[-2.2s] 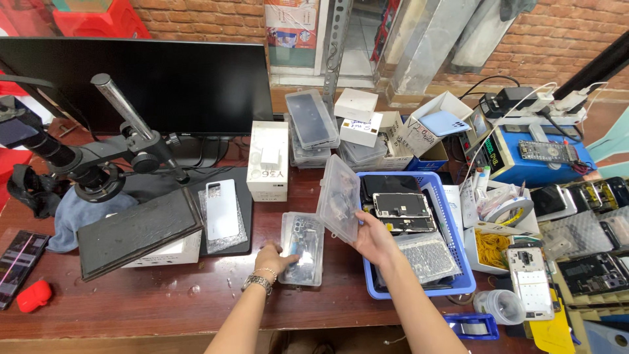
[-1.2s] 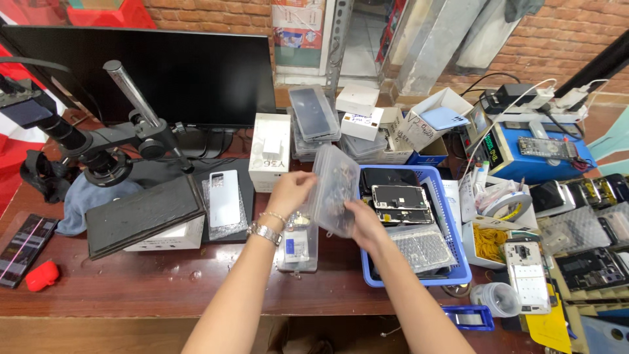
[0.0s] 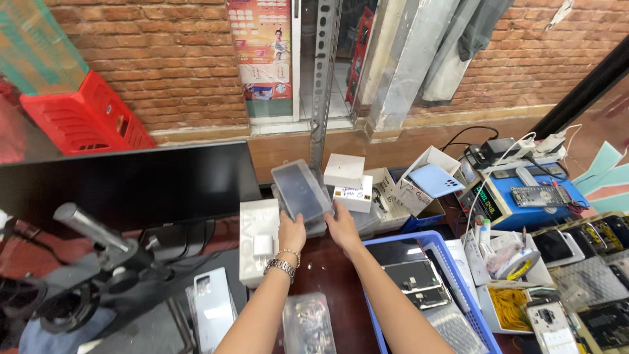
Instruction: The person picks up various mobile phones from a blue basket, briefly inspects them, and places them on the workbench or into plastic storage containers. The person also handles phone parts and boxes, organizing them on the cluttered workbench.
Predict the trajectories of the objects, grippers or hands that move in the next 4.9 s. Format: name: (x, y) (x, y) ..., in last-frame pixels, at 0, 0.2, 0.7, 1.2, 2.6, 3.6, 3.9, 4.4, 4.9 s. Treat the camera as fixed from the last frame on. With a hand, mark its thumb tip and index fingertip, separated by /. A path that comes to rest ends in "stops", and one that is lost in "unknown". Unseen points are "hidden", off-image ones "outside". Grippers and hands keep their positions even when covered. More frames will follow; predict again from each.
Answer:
clear plastic box with dark phone screen: (301, 192) (303, 191) (318, 248) (318, 347) (314, 318) hidden hidden hidden hidden
clear plastic box with phone chassis: hidden hidden (305, 190) (305, 190) (314, 227) (314, 317) stops
clear plastic box of small black parts: hidden hidden hidden hidden (291, 192) (299, 205) (296, 205) (313, 222) (334, 242)
left hand: (299, 214)/(286, 210) (299, 215)/(285, 207) (298, 262)/(291, 249) (306, 302)/(298, 288) (308, 251)/(304, 244) (305, 236)/(283, 229) (302, 234)/(282, 225) (300, 242)/(297, 233) (319, 278)/(316, 257)
right hand: (326, 214)/(335, 201) (327, 206)/(331, 203) (335, 249)/(332, 236) (332, 338)/(335, 318) (341, 227)/(345, 220) (320, 226)/(325, 216) (318, 216)/(319, 216) (343, 244)/(338, 230) (367, 283)/(360, 261)

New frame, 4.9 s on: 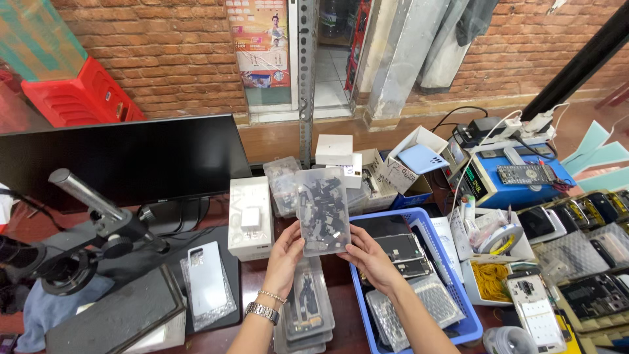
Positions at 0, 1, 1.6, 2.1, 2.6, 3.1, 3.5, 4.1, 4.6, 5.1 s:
clear plastic box of small black parts: (322, 211) (314, 238) (310, 271) stops
clear plastic box of mixed phone components: (283, 183) (283, 183) (283, 183) (288, 184) (297, 170) (306, 167) (295, 180) (290, 178) (295, 181) (299, 176)
left hand: (302, 240)/(302, 222) (291, 275)/(293, 255) (291, 217)/(281, 208) (292, 203)/(278, 201) (306, 188)/(296, 173) (287, 203)/(278, 203) (277, 199)/(282, 202) (278, 202)/(284, 208) (282, 200)/(282, 201) (288, 194)/(287, 197)
right hand: (348, 245)/(344, 226) (337, 259)/(331, 247) (329, 252)/(333, 243) (308, 202)/(316, 192) (315, 193)/(308, 198) (323, 182)/(315, 184) (313, 188)/(311, 186) (306, 197)/(307, 200) (310, 200)/(309, 199) (313, 194)/(312, 194)

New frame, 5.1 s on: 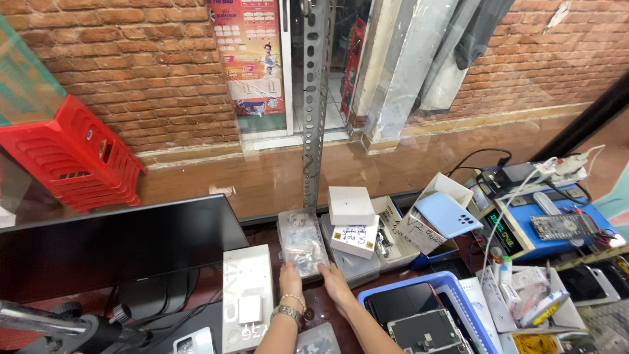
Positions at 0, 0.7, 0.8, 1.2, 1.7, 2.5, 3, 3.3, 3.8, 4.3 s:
clear plastic box with phone chassis: hidden hidden hidden hidden outside outside outside outside (311, 258) (304, 232)
clear plastic box of small black parts: (316, 341) (316, 341) outside (314, 336) (307, 255) (304, 238) (305, 253) (305, 253) (305, 253) hidden
clear plastic box of mixed phone components: (302, 243) (305, 256) (305, 256) (305, 256) (305, 256) hidden hidden hidden hidden hidden
left hand: (288, 261)/(287, 260) (297, 342)/(294, 331) outside outside/(285, 348) (305, 277)/(283, 260) (310, 269)/(300, 244) outside outside (300, 285)/(287, 268) (305, 263)/(287, 249)
right hand: (319, 263)/(317, 258) (338, 330)/(334, 324) outside/(341, 338) outside/(336, 350) (333, 276)/(327, 261) (332, 266)/(332, 250) outside outside (337, 290)/(331, 273) (316, 262)/(334, 243)

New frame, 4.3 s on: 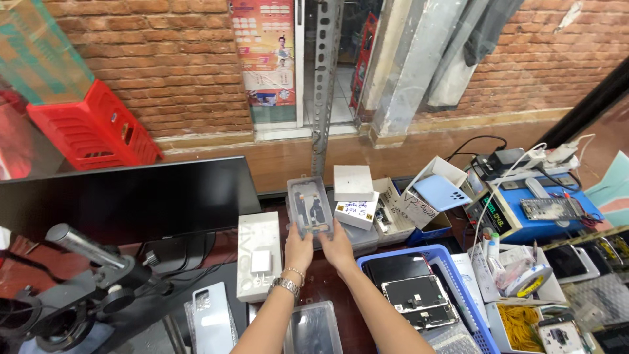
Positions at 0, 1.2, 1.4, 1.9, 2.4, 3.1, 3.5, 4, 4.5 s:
clear plastic box of small metal parts: hidden (305, 335) (305, 335) (305, 335) (305, 335) (301, 335) (307, 303) (313, 247) (309, 203)
clear plastic box with dark phone screen: (314, 330) (320, 282) (318, 241) (313, 208) (317, 203) (322, 216) (322, 216) (322, 216) hidden
clear plastic box with phone chassis: (310, 206) (309, 219) (309, 219) hidden hidden hidden hidden hidden hidden
left hand: (309, 233)/(294, 221) (305, 283)/(293, 254) (303, 237)/(290, 217) (307, 225)/(291, 211) (316, 222)/(295, 209) (303, 343)/(282, 329) (308, 322)/(293, 304) (301, 261)/(288, 242) (298, 217)/(286, 203)
right hand: (320, 233)/(337, 218) (336, 272)/(335, 268) (341, 247)/(334, 240) (329, 223)/(337, 213) (323, 230)/(330, 206) (325, 338)/(334, 329) (328, 339)/(326, 330) (346, 284)/(340, 258) (334, 228)/(335, 218)

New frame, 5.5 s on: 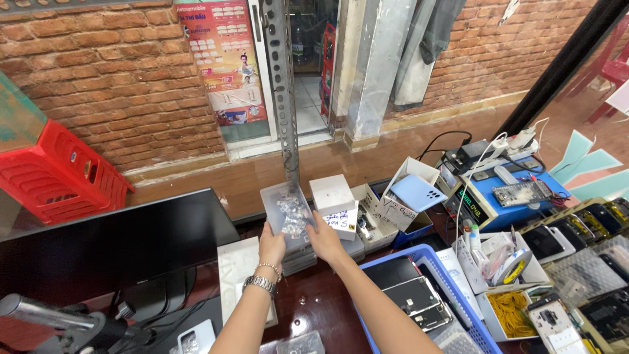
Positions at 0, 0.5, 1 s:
left hand: (281, 233)/(269, 220) (304, 319)/(301, 322) outside
right hand: (308, 226)/(315, 212) (318, 298)/(327, 287) outside/(328, 345)

